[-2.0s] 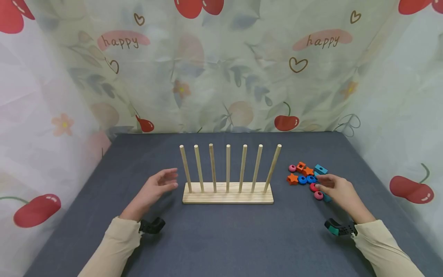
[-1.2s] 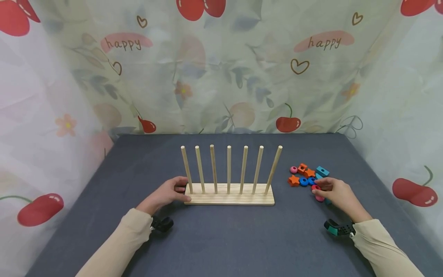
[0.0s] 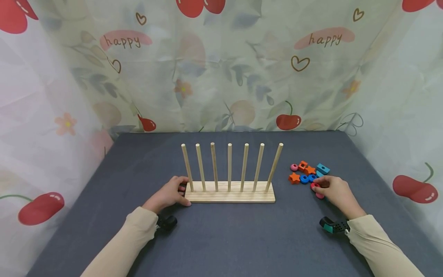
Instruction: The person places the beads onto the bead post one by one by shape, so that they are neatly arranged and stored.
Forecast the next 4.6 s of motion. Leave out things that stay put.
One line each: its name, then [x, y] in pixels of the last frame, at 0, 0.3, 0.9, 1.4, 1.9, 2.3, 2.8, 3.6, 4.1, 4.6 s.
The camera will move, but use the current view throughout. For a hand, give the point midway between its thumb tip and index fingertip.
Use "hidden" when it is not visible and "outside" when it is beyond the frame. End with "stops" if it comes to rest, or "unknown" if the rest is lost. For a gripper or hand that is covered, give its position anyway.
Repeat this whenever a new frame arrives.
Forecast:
red round bead: [314, 186] [314, 185] [314, 164] [306, 145] [286, 127] [262, 121] [222, 129] [213, 142] [213, 152] [215, 177]
right hand: [309, 184] [309, 183] [309, 163] [300, 144] [283, 129] [258, 123] [219, 130] [210, 142] [212, 151] [215, 173]

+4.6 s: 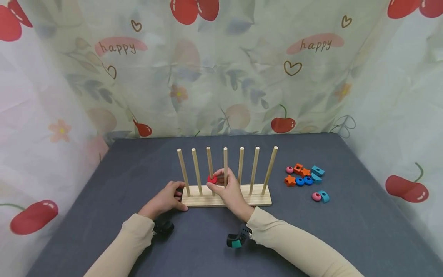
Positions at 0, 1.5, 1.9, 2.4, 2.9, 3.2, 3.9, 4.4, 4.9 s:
red round bead: [212, 180] [213, 192] stops
right hand: [211, 177] [214, 188] [214, 189] [214, 188] [214, 189] [213, 188] [227, 192] [272, 184] [298, 162]

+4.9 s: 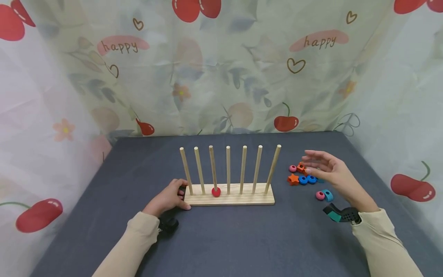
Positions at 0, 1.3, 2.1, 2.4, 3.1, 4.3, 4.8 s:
blue round bead: [302, 180] [302, 180] [302, 183] [302, 183] [304, 180] [272, 124] [238, 123]
right hand: [301, 161] [297, 179] [298, 180] [298, 181] [298, 179] [267, 125] [235, 125]

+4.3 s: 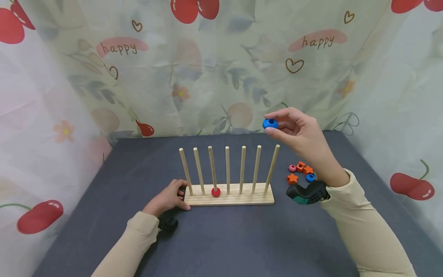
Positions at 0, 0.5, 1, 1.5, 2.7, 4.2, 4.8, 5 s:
blue round bead: [270, 124] [237, 124] [220, 137] [212, 146] [212, 167] [216, 189] stops
right hand: [265, 125] [233, 125] [217, 137] [208, 145] [212, 165] [215, 187] [233, 196] [244, 197]

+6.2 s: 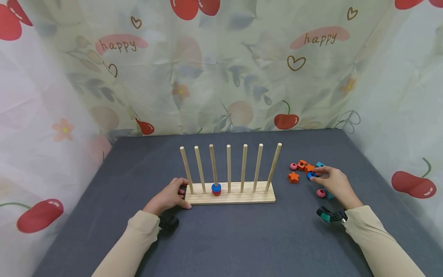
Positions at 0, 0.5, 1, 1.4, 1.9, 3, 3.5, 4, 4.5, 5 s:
blue round bead: [311, 176] [312, 179] [311, 182] [309, 173] [296, 148] [237, 136] [217, 141] [212, 147] [212, 157] [216, 177]
right hand: [308, 173] [307, 176] [305, 180] [303, 171] [291, 147] [238, 137] [216, 142] [211, 146] [213, 154] [216, 173]

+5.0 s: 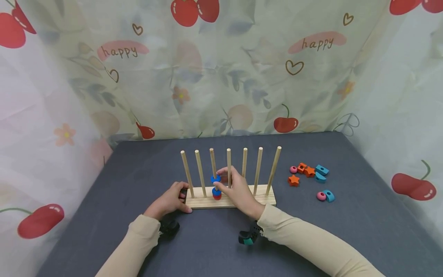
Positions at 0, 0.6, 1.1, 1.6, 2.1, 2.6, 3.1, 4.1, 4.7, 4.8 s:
orange star bead: [294, 181] [294, 181] [294, 181] [294, 181] [294, 181] [294, 181] [294, 181] [293, 180] [296, 153] [297, 149]
right hand: [216, 176] [217, 184] [217, 185] [227, 192] [250, 194] [284, 185] [294, 173] [290, 178] [291, 151] [291, 147]

